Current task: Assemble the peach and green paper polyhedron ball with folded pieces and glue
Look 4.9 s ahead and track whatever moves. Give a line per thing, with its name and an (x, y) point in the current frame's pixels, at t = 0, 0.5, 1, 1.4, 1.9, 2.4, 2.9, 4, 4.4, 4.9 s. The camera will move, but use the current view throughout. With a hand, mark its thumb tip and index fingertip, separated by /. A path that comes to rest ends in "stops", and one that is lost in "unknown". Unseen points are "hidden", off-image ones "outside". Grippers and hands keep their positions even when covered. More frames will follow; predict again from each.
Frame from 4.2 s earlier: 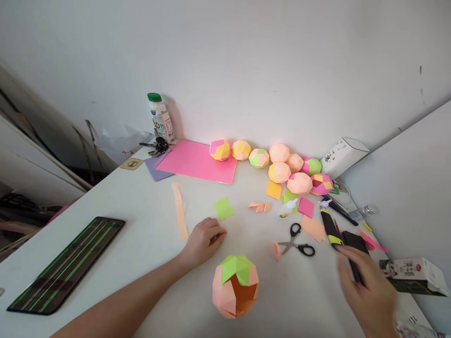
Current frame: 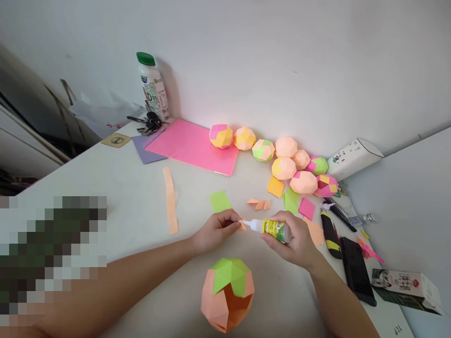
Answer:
peach and green open paper ball: (228, 295) (228, 295) (228, 295) (228, 295) (228, 295) (228, 295) (228, 295) (228, 295) (228, 295) (239, 277)
folded peach paper piece: (242, 224) (242, 225) (242, 225) (243, 225) (243, 224) (242, 223) (243, 221) (260, 281) (261, 284) (261, 278)
small glue bottle with yellow label: (272, 228) (273, 227) (274, 229) (271, 230) (272, 230) (280, 223) (268, 213) stops
left hand: (244, 221)/(242, 229) (244, 221)/(242, 229) (244, 221)/(241, 229) (244, 222)/(241, 228) (244, 221)/(241, 228) (244, 220)/(241, 227) (245, 224)/(236, 226) (256, 293)/(258, 288) (228, 305)/(247, 264) (230, 317)/(240, 241)
right hand: (264, 232)/(271, 224) (265, 232)/(271, 222) (265, 233)/(271, 223) (263, 234)/(270, 225) (263, 235)/(270, 227) (272, 225)/(279, 218) (264, 222)/(267, 209) (268, 295)/(266, 279) (271, 295)/(272, 298) (266, 276)/(266, 279)

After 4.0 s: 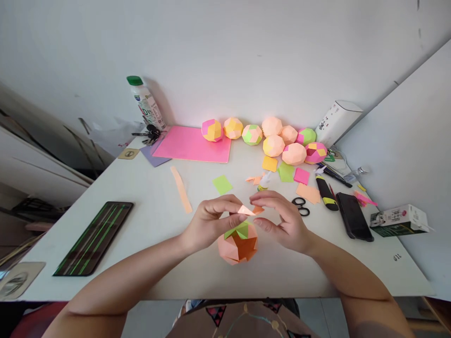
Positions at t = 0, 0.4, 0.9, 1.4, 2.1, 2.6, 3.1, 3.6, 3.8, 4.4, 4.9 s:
peach and green open paper ball: (237, 242) (237, 242) (245, 230) (246, 213) (239, 212) (234, 209) (233, 209) (238, 210) (241, 214) stops
folded peach paper piece: (249, 210) (251, 215) (256, 217) (263, 198) (258, 209) (250, 214) (250, 214) (251, 213) (255, 212) stops
left hand: (246, 217)/(248, 215) (233, 237)/(245, 212) (241, 253)/(242, 207) (235, 205)/(256, 205) (235, 200)/(242, 199) (235, 202)/(229, 192) (234, 202)/(228, 191) (237, 204)/(236, 197) (240, 208)/(241, 199) (242, 214)/(243, 201) (244, 220)/(243, 200)
right hand: (257, 219)/(253, 208) (259, 218)/(261, 223) (257, 213)/(261, 220) (269, 193)/(269, 201) (261, 206)/(262, 214) (253, 208)/(255, 216) (252, 210)/(257, 219) (253, 206)/(256, 216) (256, 206)/(258, 215) stops

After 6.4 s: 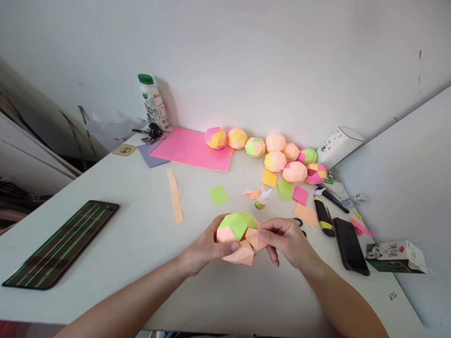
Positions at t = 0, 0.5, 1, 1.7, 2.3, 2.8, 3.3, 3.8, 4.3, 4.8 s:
left hand: (241, 243)/(241, 218) (241, 243)/(241, 218) (240, 247)/(237, 214) (240, 248)/(236, 213) (238, 249)/(237, 212) (239, 245)/(238, 215) (238, 244)/(237, 215) (242, 243)/(240, 218) (241, 253)/(238, 216) (244, 277)/(239, 216)
right hand: (258, 230)/(258, 241) (258, 229)/(258, 240) (257, 231)/(259, 243) (255, 236)/(259, 244) (255, 235)/(260, 245) (256, 234)/(262, 245) (256, 233)/(261, 243) (256, 233)/(252, 242) (254, 234)/(249, 245) (252, 240)/(256, 248)

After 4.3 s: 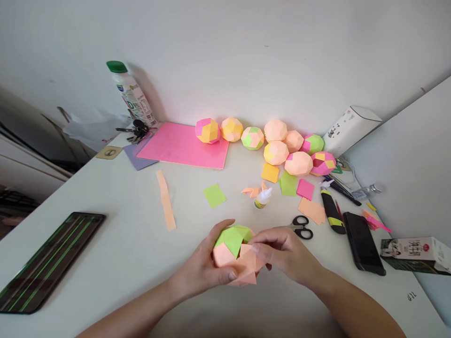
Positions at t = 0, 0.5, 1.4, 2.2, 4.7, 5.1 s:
peach and green open paper ball: (235, 253) (237, 253) (238, 253) (238, 255) (236, 243) (233, 244)
folded peach paper piece: (249, 256) (249, 259) (246, 260) (243, 264) (241, 248) (240, 252)
left hand: (235, 273)/(235, 221) (242, 295)/(236, 221) (246, 294)/(239, 223) (248, 302)/(241, 227) (244, 270)/(234, 218) (246, 273)/(233, 218)
right hand: (251, 246)/(246, 258) (250, 252)/(254, 262) (248, 251)/(244, 259) (242, 252)/(245, 263) unknown

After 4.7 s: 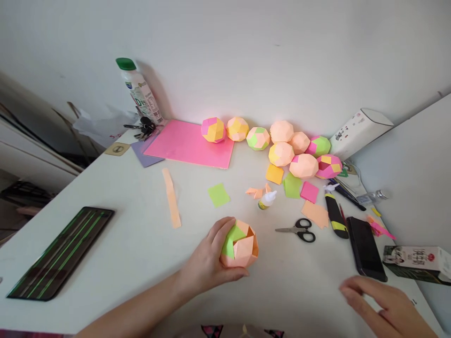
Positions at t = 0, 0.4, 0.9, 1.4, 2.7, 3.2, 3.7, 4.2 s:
folded peach paper piece: (244, 249) (243, 253) (242, 260) (242, 259) (241, 247) (239, 248) (240, 249) (243, 244)
left hand: (246, 270)/(238, 220) (248, 274)/(237, 220) (248, 280)/(242, 225) (249, 279)/(240, 224) (232, 250)/(244, 226) (233, 246)/(245, 231) (234, 248)/(245, 235) (249, 287)/(245, 225)

